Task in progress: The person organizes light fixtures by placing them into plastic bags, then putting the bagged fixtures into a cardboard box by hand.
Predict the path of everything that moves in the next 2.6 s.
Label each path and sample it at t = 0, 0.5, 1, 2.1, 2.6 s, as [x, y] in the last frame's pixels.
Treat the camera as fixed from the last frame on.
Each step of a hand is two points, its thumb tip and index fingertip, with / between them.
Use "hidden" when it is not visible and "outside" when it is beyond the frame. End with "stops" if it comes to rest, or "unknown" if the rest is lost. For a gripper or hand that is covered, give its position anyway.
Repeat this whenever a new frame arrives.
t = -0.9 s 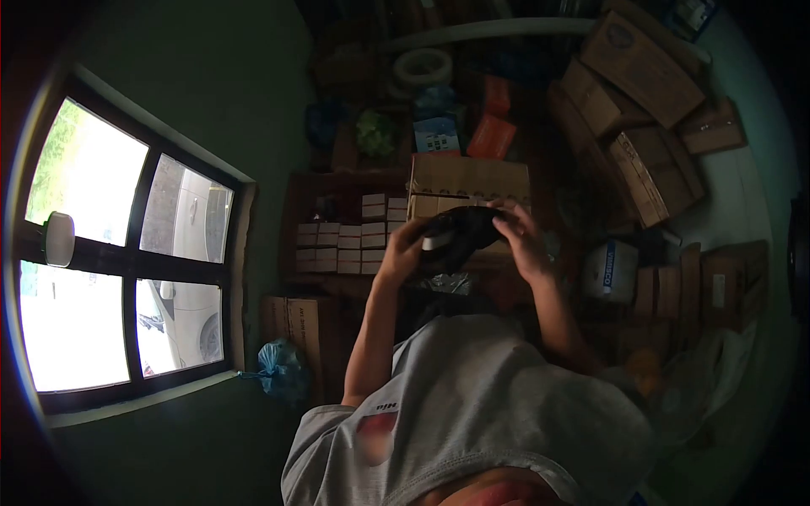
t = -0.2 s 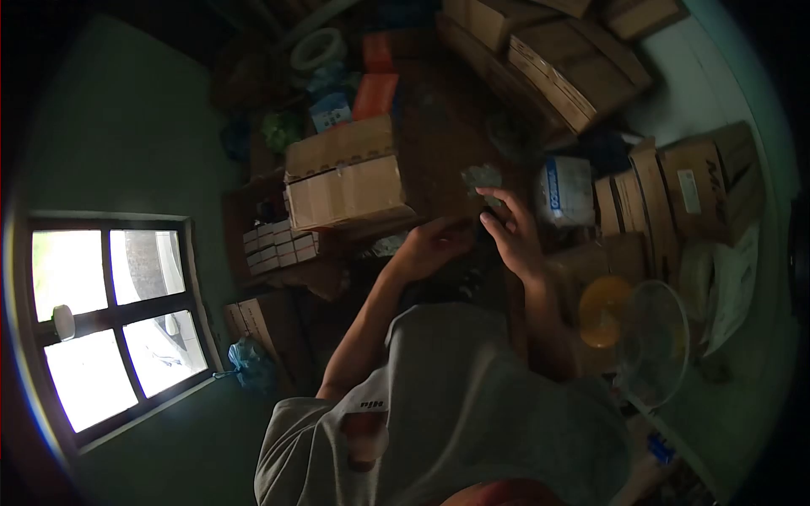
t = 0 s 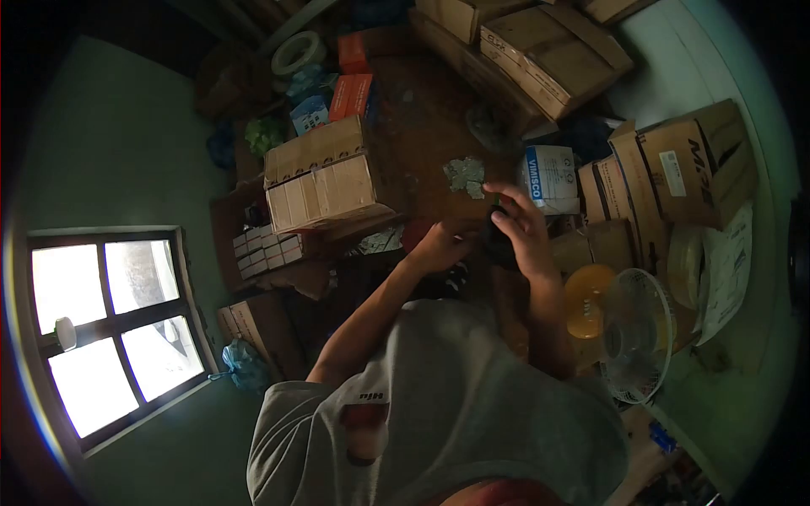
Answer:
black bag with a pale strip: [496, 239] [550, 237] [500, 186] [408, 40] [383, 11]
left hand: [478, 242]/[483, 220] [519, 222]/[525, 206] [431, 151]/[438, 154] [381, 50]/[380, 40] [385, 22]/[378, 18]
right hand: [495, 217]/[489, 189] [577, 228]/[567, 188] [568, 188]/[570, 189] [432, 34]/[433, 32] [388, 7]/[386, 6]

